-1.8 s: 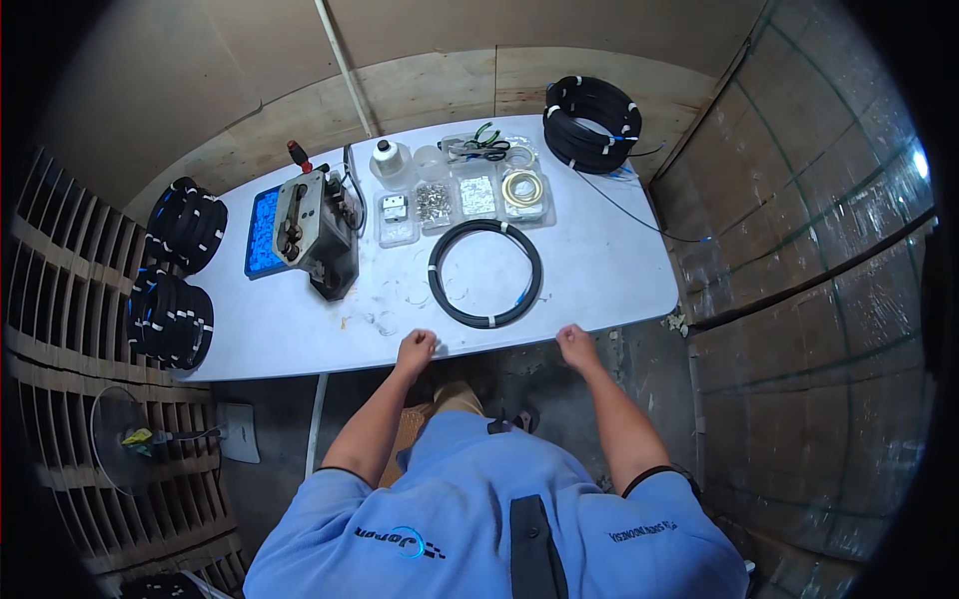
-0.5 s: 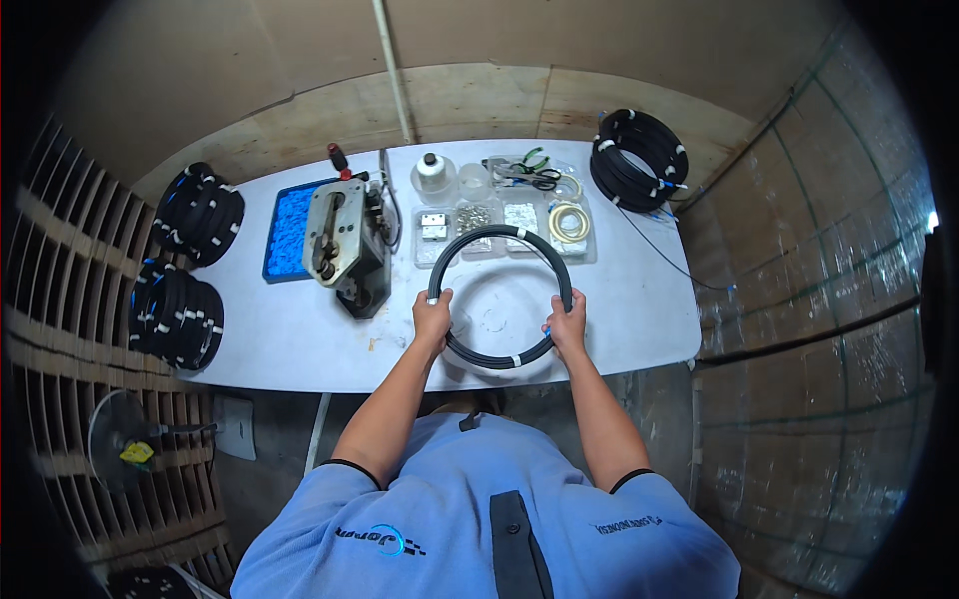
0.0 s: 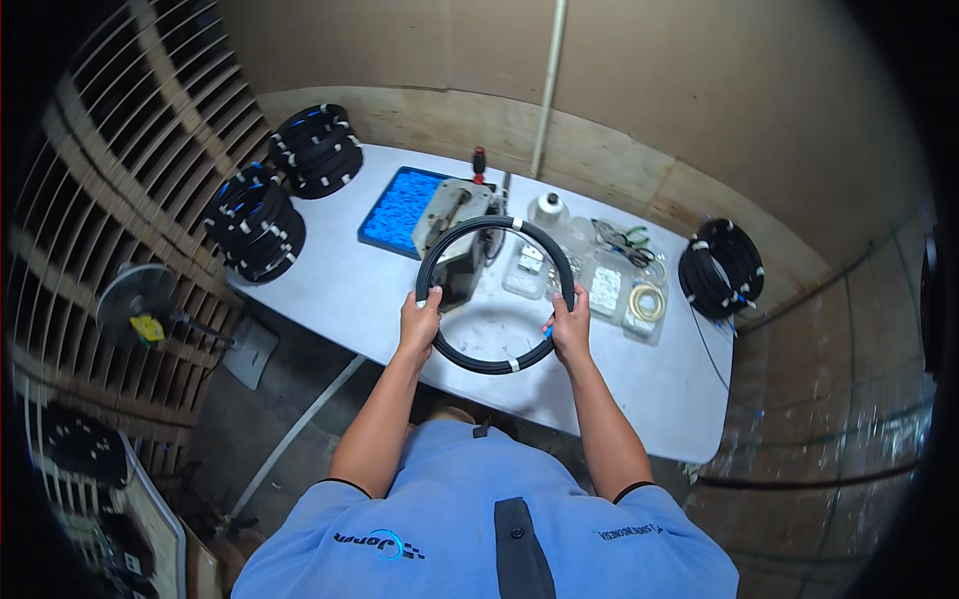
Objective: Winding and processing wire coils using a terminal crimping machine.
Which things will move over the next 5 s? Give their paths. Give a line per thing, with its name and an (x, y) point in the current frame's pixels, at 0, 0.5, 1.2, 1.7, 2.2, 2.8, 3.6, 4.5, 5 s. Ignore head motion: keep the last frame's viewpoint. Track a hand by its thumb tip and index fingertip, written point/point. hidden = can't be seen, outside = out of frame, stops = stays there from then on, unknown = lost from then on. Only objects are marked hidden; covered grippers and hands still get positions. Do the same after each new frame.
black cable coil with white tape: (496, 295) (373, 277) (244, 177) (292, 133) (310, 134) (314, 135) (312, 137) (307, 127) (307, 127)
left hand: (439, 287)/(436, 295) (322, 289)/(319, 291) (215, 199)/(210, 203) (260, 147)/(256, 149) (281, 146)/(272, 145) (287, 155)/(278, 151) (287, 157)/(278, 152) (459, 145)/(468, 130) (466, 171)/(473, 152)
right hand: (553, 294)/(567, 284) (428, 254)/(442, 243) (276, 151)/(283, 139) (323, 118)/(331, 109) (343, 119)/(352, 112) (349, 129)/(357, 116) (347, 127)/(356, 112) (457, 177)/(457, 158) (683, 462)/(720, 463)

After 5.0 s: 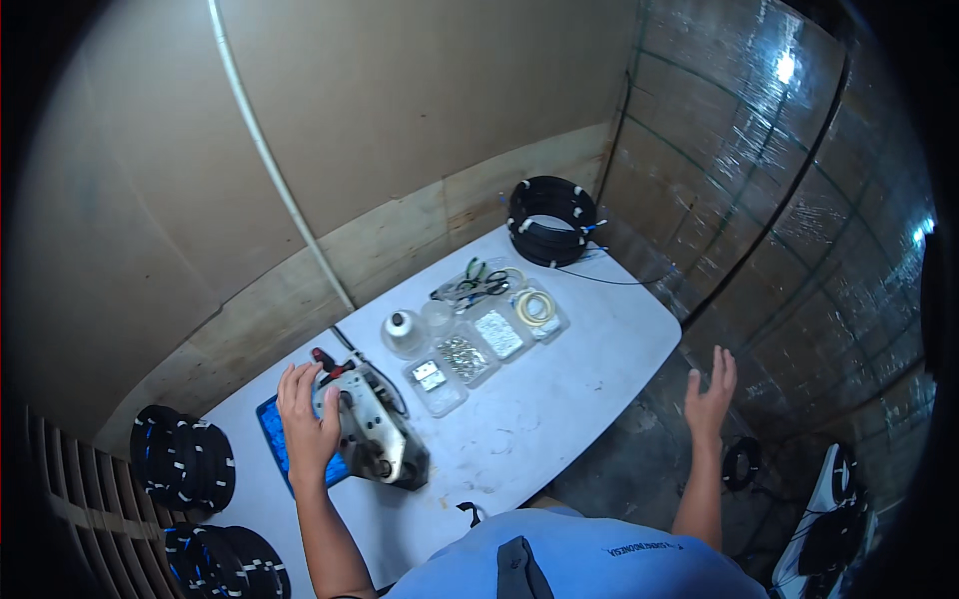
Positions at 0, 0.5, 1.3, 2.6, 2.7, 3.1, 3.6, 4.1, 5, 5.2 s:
black cable coil with loose blue-tipped ends: (553, 213) (553, 213) (544, 220) (575, 260) (579, 280) (584, 324) (568, 350) (544, 393) (537, 395) (534, 400)
left hand: (335, 388)/(321, 365) (553, 283)/(549, 258) (520, 223)/(492, 225) (531, 256)/(525, 262) (534, 273)/(528, 278) (543, 323)/(533, 329) (523, 352)/(503, 347) (497, 405)/(489, 401) (488, 414)/(479, 406) (478, 413)/(473, 406)
right hand: (690, 371)/(710, 344) (599, 292)/(606, 263) (591, 215)/(593, 215) (629, 265)/(626, 274) (632, 283)/(630, 294) (636, 324)/(626, 325) (627, 351)/(615, 348) (612, 374)/(599, 368) (606, 377)/(596, 360) (616, 388)/(593, 368)

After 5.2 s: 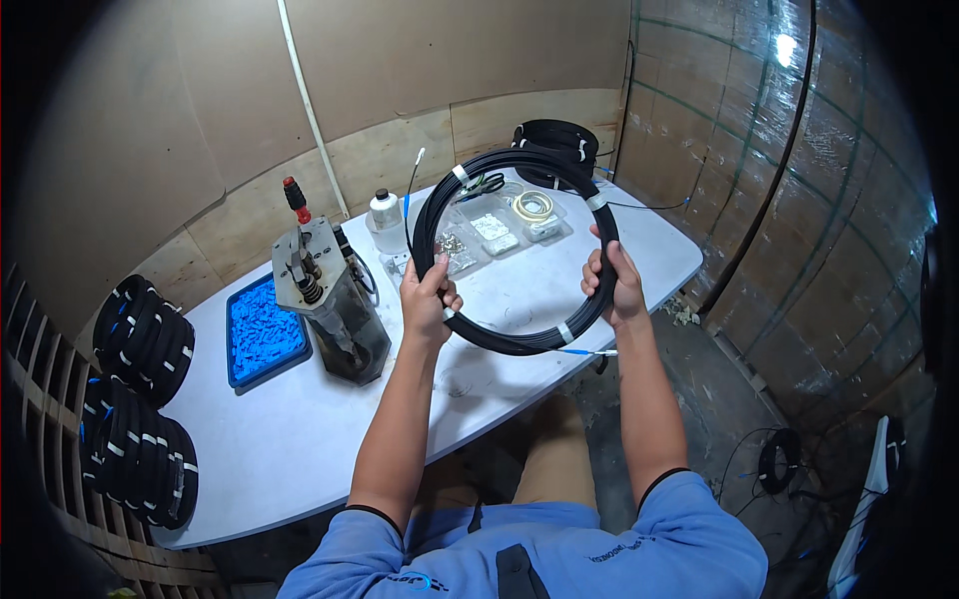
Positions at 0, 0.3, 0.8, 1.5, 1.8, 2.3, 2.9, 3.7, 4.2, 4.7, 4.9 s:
black cable coil with loose blue-tipped ends: (515, 252) (522, 256) (543, 220) (498, 176) (486, 175) (511, 177) (536, 237) (516, 239) (521, 236) (527, 319) (531, 323)
left hand: (442, 254)/(439, 253) (440, 251)/(446, 252) (532, 310)/(505, 251) (435, 211)/(431, 237) (421, 218)/(423, 249) (472, 248)/(479, 256) (472, 219)/(467, 220) (433, 238)/(431, 258) (448, 246)/(451, 247) (468, 315)/(457, 310) (475, 325)/(457, 322)
right hand: (620, 240)/(590, 227) (630, 259)/(596, 242) (615, 215)/(613, 207) (599, 189)/(622, 182) (587, 237)/(614, 235) (568, 197)/(570, 207) (574, 176)/(576, 186) (606, 174)/(584, 203) (592, 228)/(600, 211) (579, 298)/(584, 285) (578, 295)/(582, 286)

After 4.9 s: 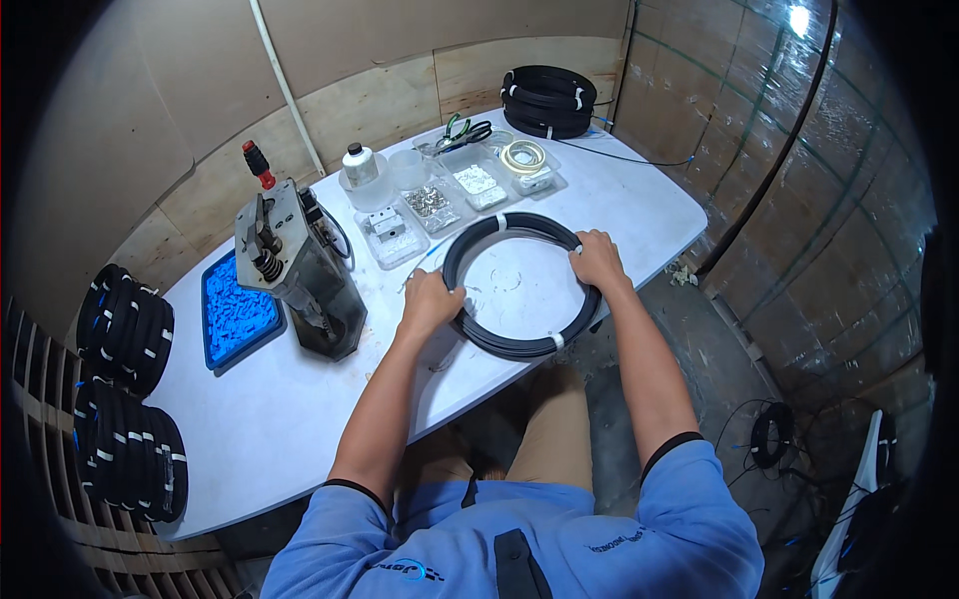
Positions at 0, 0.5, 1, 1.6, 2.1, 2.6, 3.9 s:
left hand: (460, 288)/(442, 284) (486, 300)/(455, 305) (473, 275)/(452, 261) (465, 275)/(454, 252) (461, 283)/(443, 266) (466, 284)/(447, 267) (427, 305)/(421, 307)
right hand: (573, 255)/(578, 245) (565, 240)/(563, 225) (565, 242)/(562, 222) (571, 276)/(579, 258) (536, 236)/(539, 231) (460, 232)/(465, 228) (431, 300)/(422, 288)

